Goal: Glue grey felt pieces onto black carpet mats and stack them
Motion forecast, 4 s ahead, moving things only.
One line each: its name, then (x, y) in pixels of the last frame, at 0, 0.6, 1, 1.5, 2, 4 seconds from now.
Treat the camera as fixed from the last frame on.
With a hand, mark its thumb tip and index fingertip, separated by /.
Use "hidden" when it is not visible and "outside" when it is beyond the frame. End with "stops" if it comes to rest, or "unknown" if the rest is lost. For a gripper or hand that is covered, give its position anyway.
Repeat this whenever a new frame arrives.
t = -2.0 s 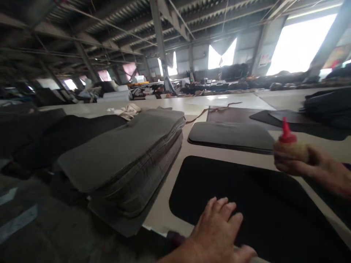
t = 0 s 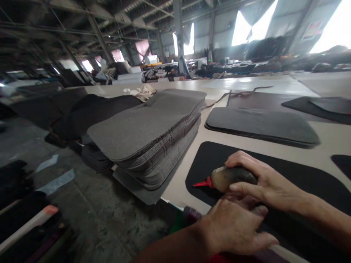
glue squeeze bottle with red nozzle: (229, 179) (226, 180) (222, 173) (223, 143) (243, 138) hidden
left hand: (285, 246)/(268, 211) (285, 246)/(268, 213) (286, 245)/(266, 213) (287, 248)/(267, 212) (281, 246)/(270, 211) (245, 189)/(227, 166)
right hand: (231, 184)/(229, 173) (227, 184)/(226, 176) (223, 178)/(222, 169) (223, 145)/(223, 139) (243, 140)/(242, 133) unknown

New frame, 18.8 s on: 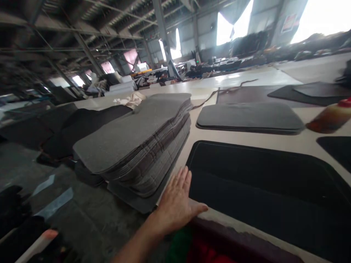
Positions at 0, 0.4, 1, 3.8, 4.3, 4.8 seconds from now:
glue squeeze bottle with red nozzle: (331, 119) (331, 119) (331, 119) (286, 151) (277, 180) (224, 186)
long dark fabric strip: (263, 208) (263, 208) (249, 203) hidden (241, 206) (241, 206)
left hand: (208, 208)/(191, 172) (211, 213)/(200, 176) (242, 242)/(248, 195) unknown

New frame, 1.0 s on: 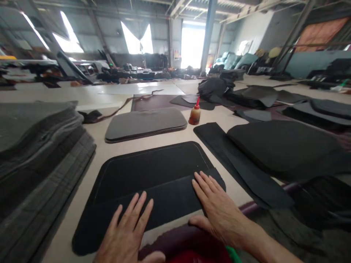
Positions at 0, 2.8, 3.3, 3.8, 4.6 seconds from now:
glue squeeze bottle with red nozzle: (195, 115) (158, 154) (164, 178) (125, 212) (107, 219)
long dark fabric strip: (159, 207) hidden (128, 234) stops
right hand: (189, 219)/(191, 182) (168, 185)/(163, 152) (160, 187)/(165, 166) (122, 218)/(120, 208) (107, 221)/(98, 219)

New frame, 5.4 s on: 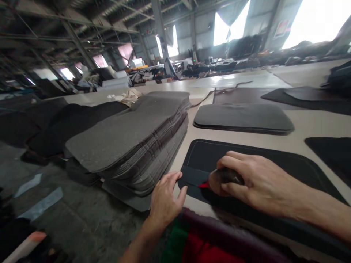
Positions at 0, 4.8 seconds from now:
left hand: (181, 186)/(181, 174) (88, 196)/(95, 195)

